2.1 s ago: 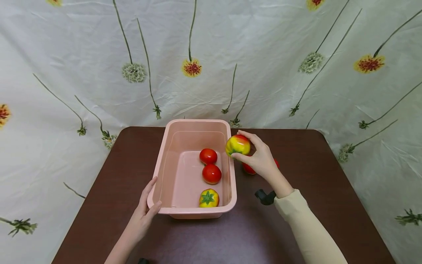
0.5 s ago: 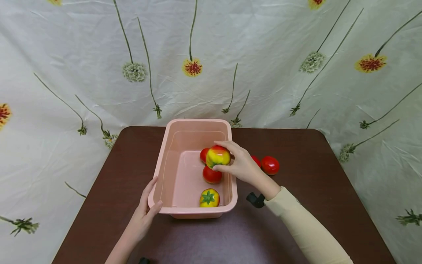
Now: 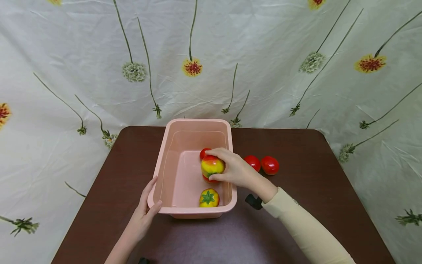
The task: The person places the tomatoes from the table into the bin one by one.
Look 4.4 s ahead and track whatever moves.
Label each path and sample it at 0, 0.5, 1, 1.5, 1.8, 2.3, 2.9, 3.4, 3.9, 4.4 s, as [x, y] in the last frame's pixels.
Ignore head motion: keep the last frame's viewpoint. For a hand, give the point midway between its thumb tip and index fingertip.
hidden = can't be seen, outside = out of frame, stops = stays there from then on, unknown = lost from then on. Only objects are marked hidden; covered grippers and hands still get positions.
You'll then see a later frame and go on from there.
red and yellow tomato: [212, 166] [210, 170] [208, 172] [190, 166] stops
right hand: [199, 165] [196, 171] [195, 173] [194, 173] [201, 166] [218, 152] [236, 151] [243, 151] [247, 151] [250, 152]

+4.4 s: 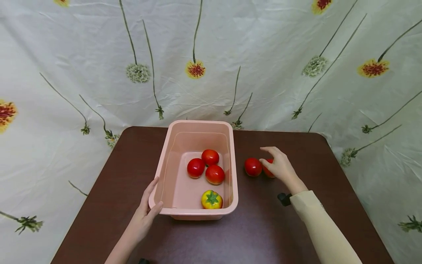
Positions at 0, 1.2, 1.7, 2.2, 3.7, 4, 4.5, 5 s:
right hand: [251, 154] [258, 162] [258, 162] [259, 163] [259, 165] [259, 165] stops

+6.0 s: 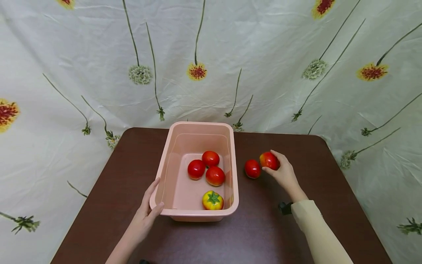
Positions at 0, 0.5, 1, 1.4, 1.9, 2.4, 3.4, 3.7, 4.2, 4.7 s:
red and yellow tomato: [269, 161] [265, 159] [261, 156] [258, 154] [257, 153] [254, 149] [247, 147] [245, 144] [239, 144] [232, 146]
right hand: [259, 159] [254, 157] [251, 154] [248, 153] [246, 152] [244, 149] [237, 146] [235, 143] [229, 144] [223, 145]

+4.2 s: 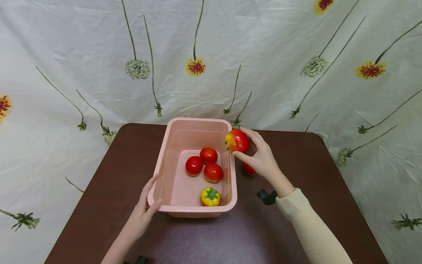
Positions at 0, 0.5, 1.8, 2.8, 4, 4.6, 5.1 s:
red and yellow tomato: [237, 142] [231, 143] [216, 152] [209, 160] [203, 167] [200, 169] [196, 188]
right hand: [228, 141] [222, 142] [206, 151] [197, 160] [192, 167] [189, 167] [194, 167]

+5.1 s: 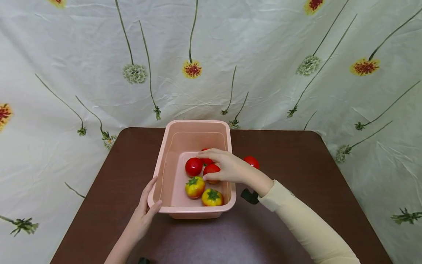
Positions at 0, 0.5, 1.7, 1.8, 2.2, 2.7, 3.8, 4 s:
right hand: [192, 168] [202, 157] [227, 144] [228, 143] [232, 143] [234, 144] [235, 150] [235, 151]

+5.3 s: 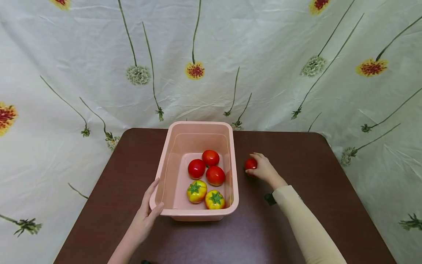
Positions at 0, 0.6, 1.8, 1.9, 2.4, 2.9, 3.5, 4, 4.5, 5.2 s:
red and yellow tomato: [251, 166] [251, 166] [251, 165] [251, 165] [253, 159] [253, 151] [248, 142] [223, 146] [212, 158] [207, 170]
right hand: [240, 162] [241, 164] [241, 164] [241, 163] [243, 156] [245, 148] [240, 139] [215, 144] [200, 158] [194, 162]

